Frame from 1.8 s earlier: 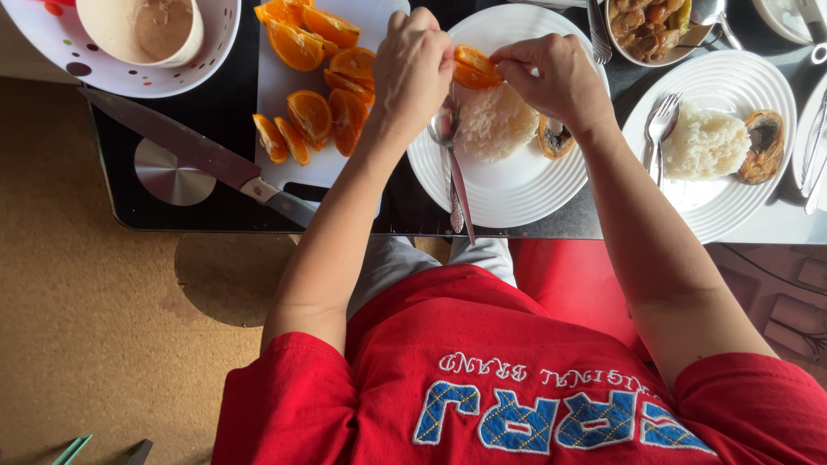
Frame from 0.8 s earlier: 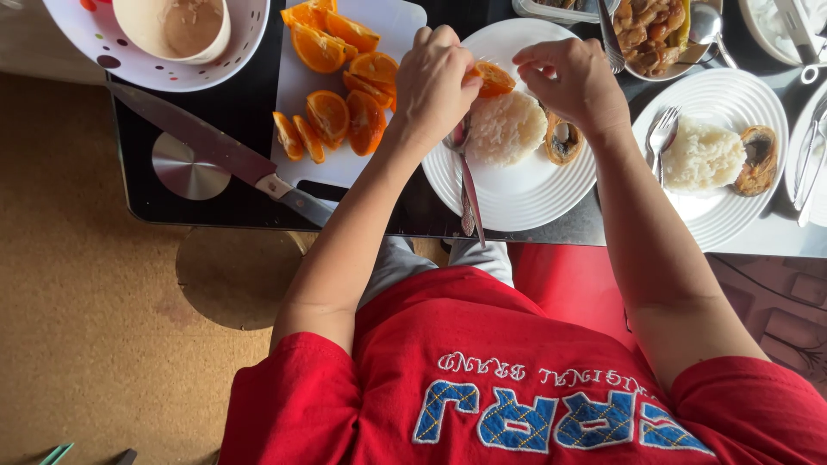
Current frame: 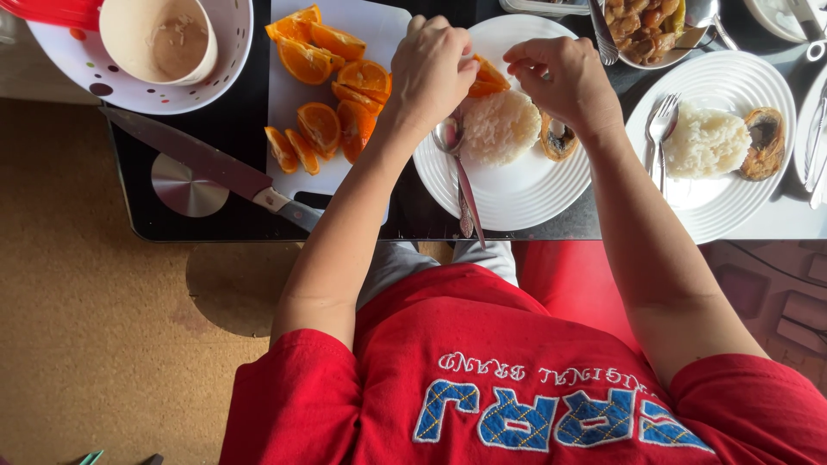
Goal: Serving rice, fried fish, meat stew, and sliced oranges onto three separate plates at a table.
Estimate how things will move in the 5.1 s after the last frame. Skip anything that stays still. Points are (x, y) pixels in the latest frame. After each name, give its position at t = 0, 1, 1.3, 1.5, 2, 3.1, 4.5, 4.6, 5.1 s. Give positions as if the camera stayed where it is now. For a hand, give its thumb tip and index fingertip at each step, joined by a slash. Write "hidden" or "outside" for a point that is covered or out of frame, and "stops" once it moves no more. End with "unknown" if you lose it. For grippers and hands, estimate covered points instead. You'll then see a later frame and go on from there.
thin orange wedge: (483, 85) (498, 66) (500, 69) (501, 67) hidden (487, 52) stops
thin orange wedge: (490, 72) (509, 59) (510, 65) (512, 65) (501, 48) stops
thin orange wedge: (302, 151) (302, 151) (302, 151) (302, 151) (302, 151) (364, 131) (455, 60) (472, 55) (472, 55)
left hand: (471, 61)/(464, 49) (489, 33)/(494, 31) (487, 52)/(502, 30) (485, 54)/(500, 25) (447, 80)/(446, 58) (381, 150)/(344, 106) (464, 82)/(446, 42) (453, 87)/(434, 53) (319, 161)/(280, 108)
right hand: (524, 62)/(511, 54) (521, 24)/(519, 18) (519, 31)/(519, 26) (523, 30)/(519, 22) (471, 70)/(463, 54) (420, 116)/(409, 101) (520, 99)/(514, 84) (502, 108)/(493, 91) (399, 139)/(386, 125)

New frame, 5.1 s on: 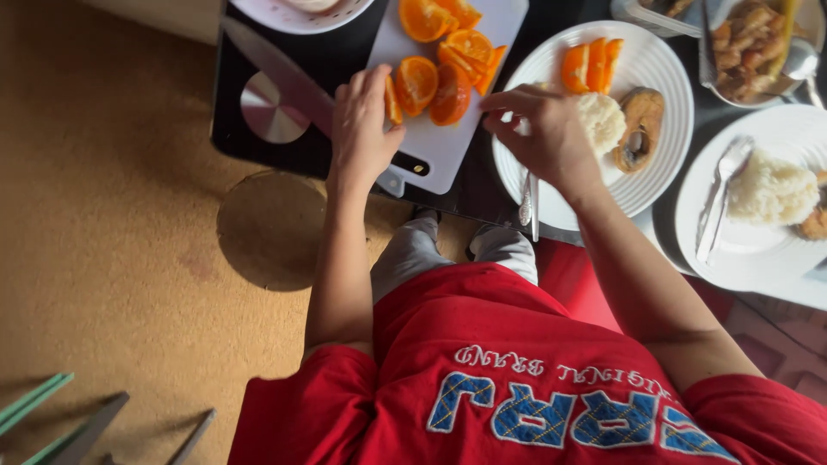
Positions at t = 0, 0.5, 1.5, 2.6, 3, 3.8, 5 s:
thin orange wedge: (392, 99) (524, 125) (616, 73) stops
thin orange wedge: (492, 70) (492, 70) (492, 70) (492, 70) (492, 70) (492, 70) (478, 92)
left hand: (401, 128)/(386, 68) (522, 154)/(529, 77) (578, 76)/(587, 2) (569, 80)/(579, 16) (507, 80)/(510, 29) (414, 54)/(392, 20) (470, 64)/(468, 64)
right hand: (492, 121)/(485, 104) (535, 131)/(547, 97) (631, 53)/(636, 35) (631, 48)/(631, 34) (610, 50)/(604, 30) (495, 49)/(493, 37) (490, 85)/(494, 67)

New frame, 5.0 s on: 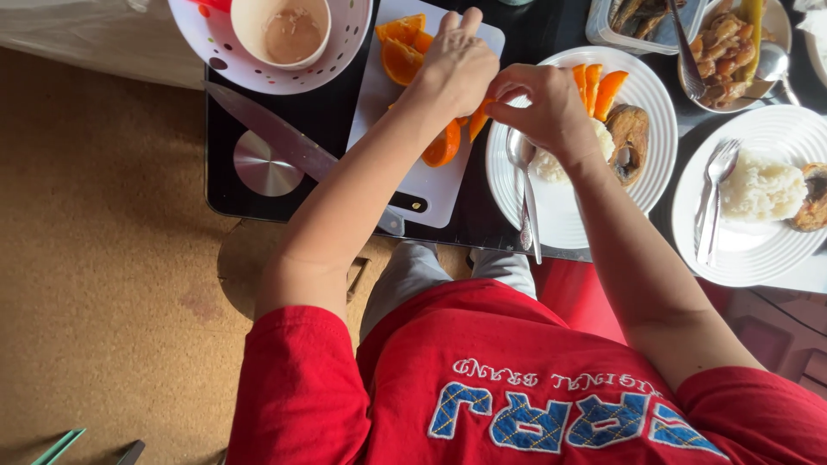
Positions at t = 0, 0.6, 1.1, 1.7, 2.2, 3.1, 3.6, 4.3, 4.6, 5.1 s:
thin orange wedge: (479, 119) (574, 143) (751, 148) (758, 115) (748, 110) (749, 118) (754, 125) outside stops
thin orange wedge: hidden (548, 116) (725, 144) (723, 112) (718, 115) (716, 115) (714, 116) (776, 134) (807, 143) (807, 143)
left hand: (463, 85)/(461, 86) (536, 133)/(537, 100) (722, 156)/(715, 135) (711, 121)/(711, 97) (707, 130)/(710, 99) (697, 126)/(712, 97) (701, 125)/(708, 94) (694, 134)/(703, 108) (622, 142)/(619, 119) (457, 120)/(450, 101)
right hand: (490, 108)/(491, 91) (590, 138)/(595, 124) (761, 149)/(771, 136) (745, 113)/(750, 103) (728, 111)/(730, 98) (732, 109)/(729, 100) (742, 115)/(736, 96) (745, 123)/(747, 101) (654, 118)/(651, 103) (523, 121)/(511, 97)

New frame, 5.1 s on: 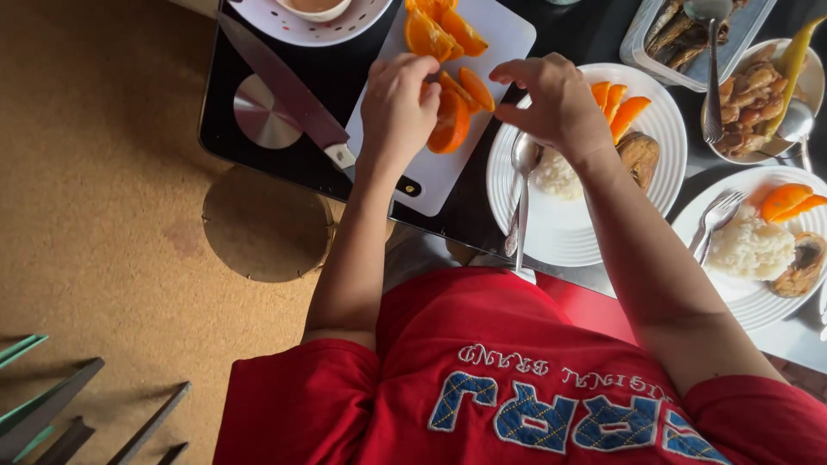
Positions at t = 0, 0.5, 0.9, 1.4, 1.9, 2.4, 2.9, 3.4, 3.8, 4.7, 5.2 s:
thin orange wedge: (476, 89) (462, 73) (474, 69) (491, 69) (735, 208) outside (821, 196) outside outside stops
thin orange wedge: (457, 90) (460, 94) (460, 88) (477, 87) (656, 191) (717, 195) (700, 180) (709, 179) (719, 183) hidden hidden
left hand: (436, 85)/(432, 63) (446, 85)/(451, 68) (442, 77)/(442, 73) (454, 79)/(453, 71) (646, 164)/(649, 159) (728, 166)/(725, 169) (722, 154)/(714, 160) (721, 155)/(738, 156) (720, 155)/(744, 155) (493, 62)/(477, 23) (518, 50)/outside
right hand: (503, 105)/(496, 76) (487, 90)/(486, 75) (504, 77)/(502, 74) (509, 78)/(511, 69) (711, 222)/(717, 212) (802, 233)/(801, 224) (773, 199)/(766, 194) (774, 200)/(767, 187) (791, 204)/(787, 188) (590, 82)/(589, 62) (564, 69)/(566, 46)

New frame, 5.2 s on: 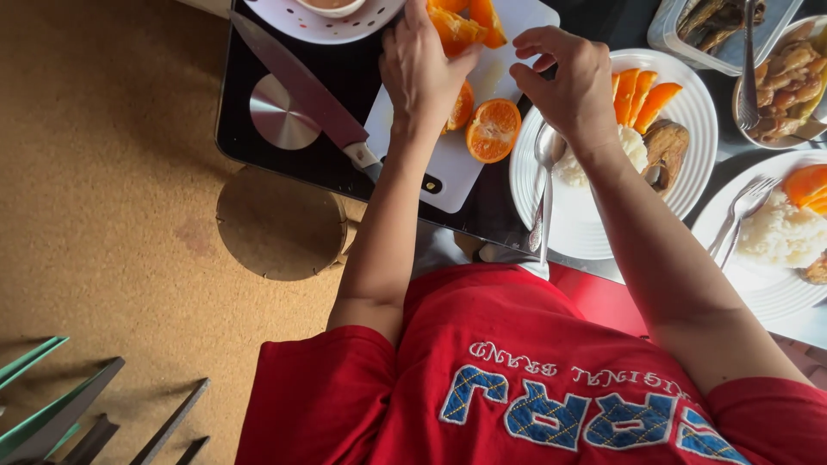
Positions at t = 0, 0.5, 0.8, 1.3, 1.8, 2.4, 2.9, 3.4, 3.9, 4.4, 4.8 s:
orange wedge: (452, 28) (438, 60) (433, 66) (428, 59) (455, 50) (460, 51) (443, 49) stops
thick orange wedge: (487, 19) (487, 19) (487, 19) (487, 19) (492, 36) (507, 33) (447, 114) (305, 191) (324, 194) (374, 154) (379, 151)
large kitchen knife: (326, 114) (326, 114) (326, 114) (326, 114) (326, 114) (326, 114) (326, 114) (306, 142) (334, 157) (422, 165) (431, 166)
left hand: (475, 48)/outside (460, 85)/(419, 28) (451, 96)/(413, 31) (451, 81)/(411, 29) (475, 67)/(434, 18) (479, 69)/(440, 18) (464, 145)/(431, 72) (360, 191)/(321, 152) (377, 196)/(329, 160) (422, 158)/(378, 128) (423, 157)/(383, 127)
right hand: (519, 65)/(519, 41) (517, 54)/(516, 9) (524, 55)/(521, 9) (521, 51)/outside (496, 81)/(494, 1) (508, 76)/(523, 6) (474, 156)/(469, 83) (372, 190)/(351, 159) (404, 195)/(387, 165) (475, 209)/(474, 186) (483, 210)/(482, 190)

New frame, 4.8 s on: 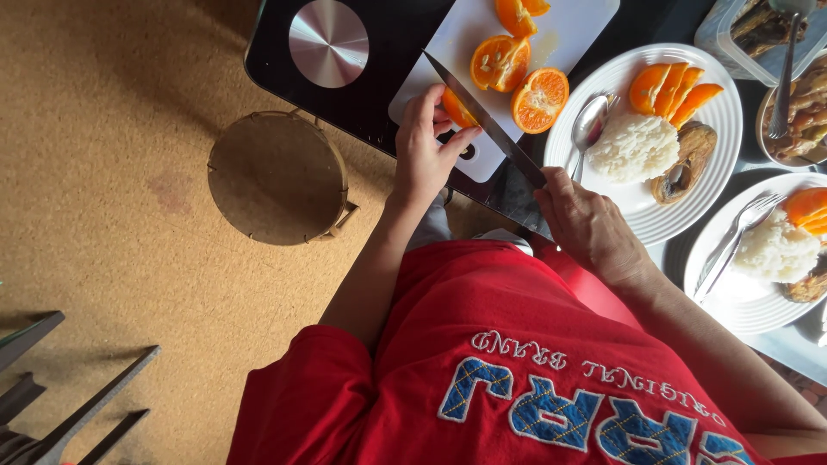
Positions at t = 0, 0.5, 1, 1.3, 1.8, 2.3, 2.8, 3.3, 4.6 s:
orange wedge: (514, 17) (514, 17) (514, 17) (514, 17) (514, 17) (514, 17) (514, 17) (514, 17) (622, 135)
thick orange wedge: (459, 108) (457, 107) (455, 108) (455, 108) (455, 106) (456, 111) (382, 99) (450, 114) (662, 147)
large kitchen knife: (504, 139) (484, 120) (497, 135) (466, 106) (484, 128) (525, 170) (437, 144) (419, 106) (419, 106)
left hand: (480, 129)/(448, 86) (480, 128)/(446, 83) (480, 125)/(445, 83) (478, 127)/(445, 83) (474, 127)/(444, 85) (472, 128)/(447, 88) (403, 116)/(368, 83) (465, 132)/(430, 91) (634, 178)/(642, 115)
right hand: (540, 198)/(544, 176) (526, 176)/(533, 158) (539, 188)/(544, 178) (508, 170)/(518, 150) (516, 185)/(527, 179) (561, 226)/(571, 217) (481, 201)/(467, 152) (567, 101)/(564, 76) (669, 162)/(670, 155)

